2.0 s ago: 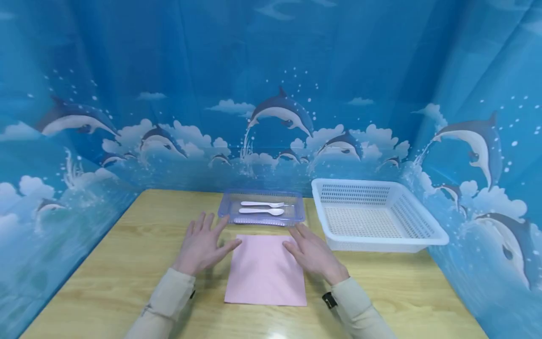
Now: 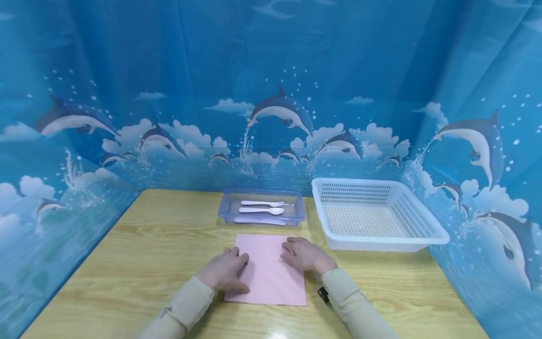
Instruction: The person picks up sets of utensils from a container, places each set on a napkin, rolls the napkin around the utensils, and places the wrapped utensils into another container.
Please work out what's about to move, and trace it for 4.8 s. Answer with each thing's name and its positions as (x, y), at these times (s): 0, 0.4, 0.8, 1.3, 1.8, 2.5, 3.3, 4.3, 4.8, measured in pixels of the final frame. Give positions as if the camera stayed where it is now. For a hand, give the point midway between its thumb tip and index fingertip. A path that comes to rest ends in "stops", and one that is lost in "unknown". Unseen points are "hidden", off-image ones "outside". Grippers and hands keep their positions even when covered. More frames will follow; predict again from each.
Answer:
left hand: (247, 279) (242, 276) (239, 269) (240, 265) (240, 265) (243, 270) (244, 274) (247, 250) (237, 223)
right hand: (281, 250) (286, 254) (292, 262) (292, 269) (290, 264) (290, 267) (292, 271) (287, 247) (276, 219)

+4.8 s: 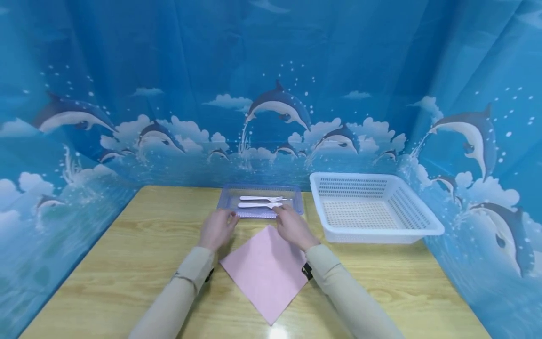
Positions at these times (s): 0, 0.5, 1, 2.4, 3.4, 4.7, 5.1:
white plastic knife: (257, 216) (257, 216) (257, 216) (258, 214) (263, 208) (269, 210) (272, 215)
left hand: (237, 217) (230, 206) (232, 209) (230, 211) (231, 212) (231, 208) (239, 222)
right hand: (275, 213) (268, 213) (263, 215) (264, 214) (263, 212) (268, 204) (266, 208)

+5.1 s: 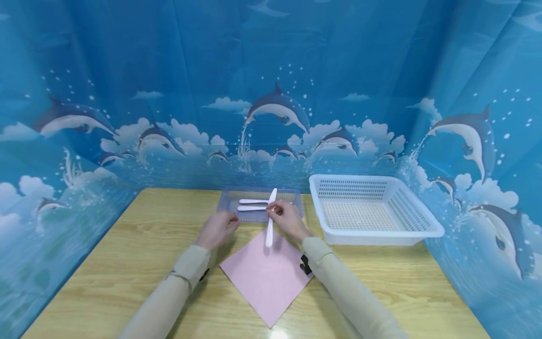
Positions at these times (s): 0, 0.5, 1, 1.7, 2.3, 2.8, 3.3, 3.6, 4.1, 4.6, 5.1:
white plastic knife: (271, 218) (270, 230) (270, 248) stops
left hand: (239, 224) (245, 246) (247, 260) (245, 268) (245, 267) (248, 265) (248, 266) (248, 266) (248, 266) (247, 265) (245, 240)
right hand: (265, 211) (265, 221) (263, 239) (265, 239) (266, 240) (264, 254) (269, 268) (270, 269) (270, 268) (265, 252) (260, 230)

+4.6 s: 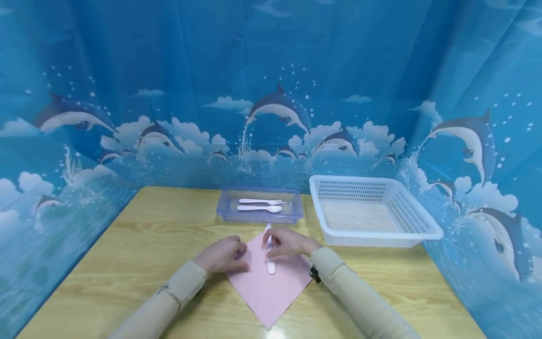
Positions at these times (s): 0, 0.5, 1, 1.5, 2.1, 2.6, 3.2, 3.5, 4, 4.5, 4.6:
left hand: (246, 264) (244, 240) (238, 225) (231, 212) (231, 212) (229, 214) stops
right hand: (264, 252) (260, 230) (261, 213) (269, 207) (271, 207) (265, 206) (260, 206) (263, 210) (268, 210) stops

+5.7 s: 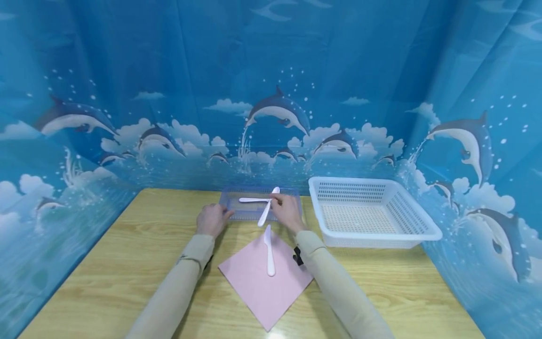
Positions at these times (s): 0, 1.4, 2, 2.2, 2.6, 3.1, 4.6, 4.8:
white plastic spoon: (268, 206) (280, 234) (278, 242) (278, 243) (278, 244) stops
left hand: (229, 214) (235, 222) (244, 245) (246, 251) (248, 268) (247, 275) stops
right hand: (268, 197) (277, 221) (275, 229) stops

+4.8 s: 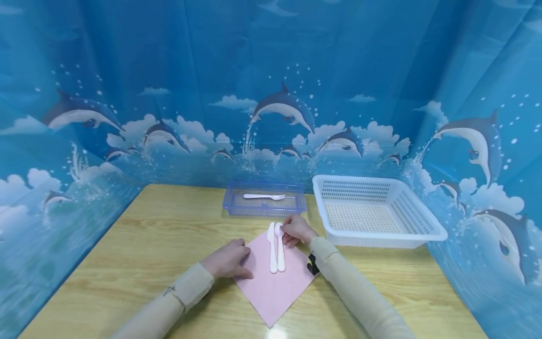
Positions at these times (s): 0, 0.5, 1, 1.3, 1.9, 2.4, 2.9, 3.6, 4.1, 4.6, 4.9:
left hand: (249, 272) (251, 268) (251, 254) (248, 245) (237, 214) (233, 205) (231, 209) stops
right hand: (281, 229) (282, 226) (277, 216) (272, 207) (270, 200) (277, 197) (270, 200) stops

